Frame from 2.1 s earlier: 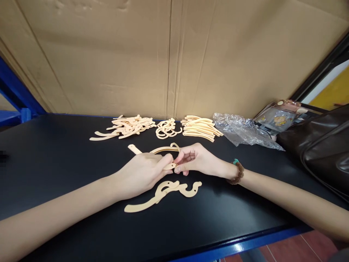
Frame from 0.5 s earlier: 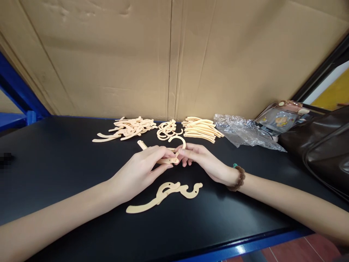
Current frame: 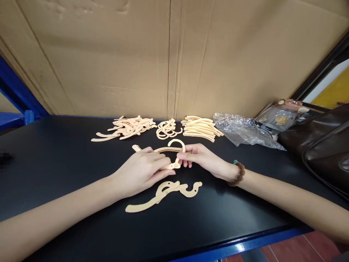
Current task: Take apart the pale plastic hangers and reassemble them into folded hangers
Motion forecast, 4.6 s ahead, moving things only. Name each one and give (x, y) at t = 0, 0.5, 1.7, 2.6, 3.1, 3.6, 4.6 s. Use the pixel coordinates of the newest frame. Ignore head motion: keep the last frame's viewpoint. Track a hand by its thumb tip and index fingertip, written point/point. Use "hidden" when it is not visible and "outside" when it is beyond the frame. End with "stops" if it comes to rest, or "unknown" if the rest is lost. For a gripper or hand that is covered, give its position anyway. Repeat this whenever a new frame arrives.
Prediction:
pale plastic hanger arm: (154, 159) (150, 163) (127, 156) (140, 172) (138, 175) (138, 177) (139, 181)
pale plastic hanger hook: (182, 145) (182, 148) (159, 128) (166, 137) (170, 142) (172, 144) (175, 152)
pale plastic hanger arm: (166, 149) (166, 149) (168, 150) (182, 159) (183, 158) (185, 159) (185, 165)
left hand: (173, 170)/(163, 173) (172, 172)/(161, 176) (159, 151)/(154, 147) (170, 154)/(168, 161) (169, 159)/(172, 165) (170, 164)/(173, 169) (170, 174)/(171, 179)
right hand: (176, 155)/(180, 162) (173, 161)/(178, 166) (183, 148)/(179, 147) (181, 163)/(175, 163) (177, 167)/(176, 164) (178, 166)/(177, 165) (178, 172)/(171, 170)

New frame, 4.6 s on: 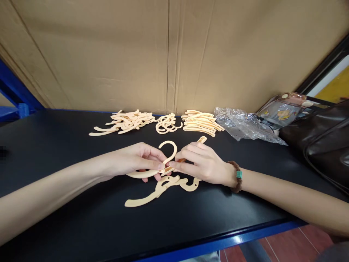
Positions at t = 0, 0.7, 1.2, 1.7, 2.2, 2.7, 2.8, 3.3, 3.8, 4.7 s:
pale plastic hanger arm: (137, 175) (136, 175) (138, 170) (149, 163) (155, 157) (180, 156) (182, 157) (182, 155) (184, 153) (182, 160)
pale plastic hanger hook: (174, 146) (172, 141) (164, 133) (171, 132) (184, 138) (204, 136) (205, 136) (207, 138) (206, 136) (202, 139)
pale plastic hanger arm: (184, 159) (184, 158) (183, 152) (186, 152) (196, 156) (225, 163) (232, 165) (230, 162) (229, 159) (226, 161)
notched plastic hanger end piece: (153, 195) (153, 195) (153, 195) (153, 195) (153, 195) (153, 195) (153, 195) (151, 163) (144, 159) (148, 162)
left hand: (169, 168)/(170, 173) (171, 164)/(162, 167) (168, 149)/(170, 154) (168, 157)/(171, 147) (164, 160)/(168, 158) (169, 172)/(169, 167) (169, 202)/(166, 181) (167, 166)/(165, 172) (164, 161)/(145, 164) (170, 167)/(153, 167)
right hand: (177, 166)/(170, 164) (175, 167)/(172, 163) (176, 156)/(178, 153) (178, 153)/(182, 153) (181, 152)/(186, 152) (192, 146)/(190, 151) (192, 146)/(187, 149) (179, 158)/(178, 157) (183, 156)/(180, 156) (175, 165)/(178, 164)

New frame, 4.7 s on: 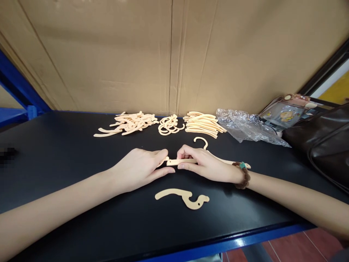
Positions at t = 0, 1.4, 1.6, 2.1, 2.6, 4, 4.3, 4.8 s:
pale plastic hanger arm: (185, 162) (184, 164) (184, 165) (180, 172) (179, 169) (122, 168) (116, 153) (111, 158)
pale plastic hanger hook: (205, 140) (204, 142) (201, 139) (200, 146) hidden hidden (135, 142) (137, 145)
pale plastic hanger arm: (229, 162) (228, 162) (225, 159) (224, 163) (225, 162) (161, 176) (161, 163) (156, 169)
notched plastic hanger end piece: (153, 163) (157, 169) (157, 170) (154, 159) (152, 149) hidden (117, 142) (117, 146)
notched plastic hanger end piece: (184, 194) (184, 194) (184, 194) (184, 194) (184, 194) (182, 191) (188, 178) (189, 168)
left hand: (173, 168)/(157, 168) (172, 169)/(163, 168) (172, 171)/(165, 167) (157, 165)/(169, 165) (170, 164)/(155, 159) (168, 158)/(163, 155) (159, 164)/(169, 161) (167, 168)/(160, 168)
right hand: (179, 166)/(181, 165) (176, 170)/(179, 170) (177, 171)/(179, 170) (179, 178)/(173, 174) (182, 151)/(182, 152) (185, 186)/(176, 194) (188, 163)/(182, 171) (190, 168)/(182, 169)

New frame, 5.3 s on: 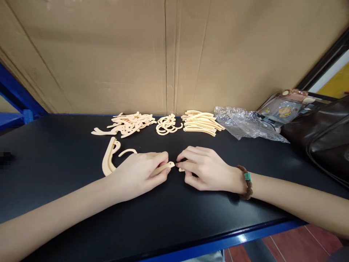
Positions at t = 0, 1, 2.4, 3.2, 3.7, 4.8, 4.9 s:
pale plastic hanger arm: (106, 167) (108, 171) (107, 167) (96, 173) (85, 178) (126, 170) (130, 169)
pale plastic hanger hook: (132, 151) (134, 153) (140, 149) (134, 149) (134, 147) hidden hidden
pale plastic hanger arm: (154, 173) (155, 175) (157, 175) (155, 176) (159, 175) (182, 169) (182, 168)
notched plastic hanger end piece: (112, 156) (114, 157) (108, 153) (94, 161) (84, 169) hidden hidden
notched plastic hanger end piece: (185, 170) (191, 162) (193, 170) (192, 166) (194, 163) (188, 160) (188, 161)
left hand: (169, 169)/(157, 173) (173, 172)/(160, 175) (174, 172)/(164, 179) (178, 173)/(165, 178) (175, 175)/(170, 176) (167, 169)/(180, 161) (167, 168)/(177, 158)
right hand: (184, 170)/(181, 172) (178, 169)/(178, 154) (180, 170)/(180, 169) (182, 176)/(180, 170) (187, 171)/(188, 170) (201, 171)/(199, 162) (202, 166)/(200, 163)

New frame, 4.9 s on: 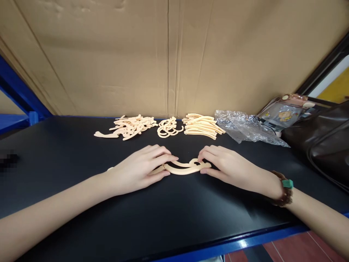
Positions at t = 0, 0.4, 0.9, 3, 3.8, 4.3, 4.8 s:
pale plastic hanger arm: (131, 171) (166, 160) (176, 177) (114, 161) (98, 164) stops
pale plastic hanger hook: hidden (177, 144) (188, 163) hidden (111, 147) stops
pale plastic hanger arm: (183, 172) (196, 157) (196, 171) hidden (110, 144) stops
notched plastic hanger end piece: hidden hidden (171, 161) hidden (92, 158) stops
notched plastic hanger end piece: (189, 164) (205, 149) (187, 155) hidden (97, 149) stops
left hand: (168, 171)/(177, 161) (160, 166)/(168, 162) (166, 167)/(181, 165) (139, 141)/(136, 142) (168, 178)/(179, 163) (142, 136)/(147, 135) (102, 134)/(101, 138)
right hand: (202, 169)/(200, 166) (215, 146)/(208, 145) (200, 167)/(195, 164) (202, 169)/(193, 162) (199, 169)/(189, 145) (199, 167)/(191, 164) (200, 167)/(190, 162)

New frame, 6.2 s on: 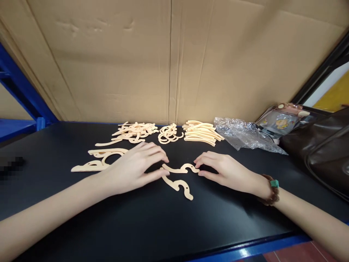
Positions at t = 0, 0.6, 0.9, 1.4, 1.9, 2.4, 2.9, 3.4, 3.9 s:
pale plastic hanger hook: hidden (171, 130) (172, 130) (181, 160) (180, 172) (179, 173) (179, 173) (176, 170) (180, 179)
pair of pale plastic hanger arms: hidden hidden hidden (202, 125) (201, 124) (198, 124) (198, 114) (184, 131) (181, 159)
left hand: (166, 169)/(166, 164) (162, 132)/(172, 134) (166, 133)/(172, 132) (173, 164)/(176, 163) (178, 180)/(182, 173) (179, 181)/(183, 174) (179, 180)/(183, 174) (179, 184)/(185, 182) (183, 193)/(186, 190)
right hand: (199, 172)/(196, 169) (200, 171)/(194, 169) (200, 172)/(194, 169) (213, 135)/(211, 135) (206, 125)/(203, 124) (200, 124)/(201, 125) (205, 113)/(203, 114) (192, 129)/(194, 137) (183, 159)/(181, 165)

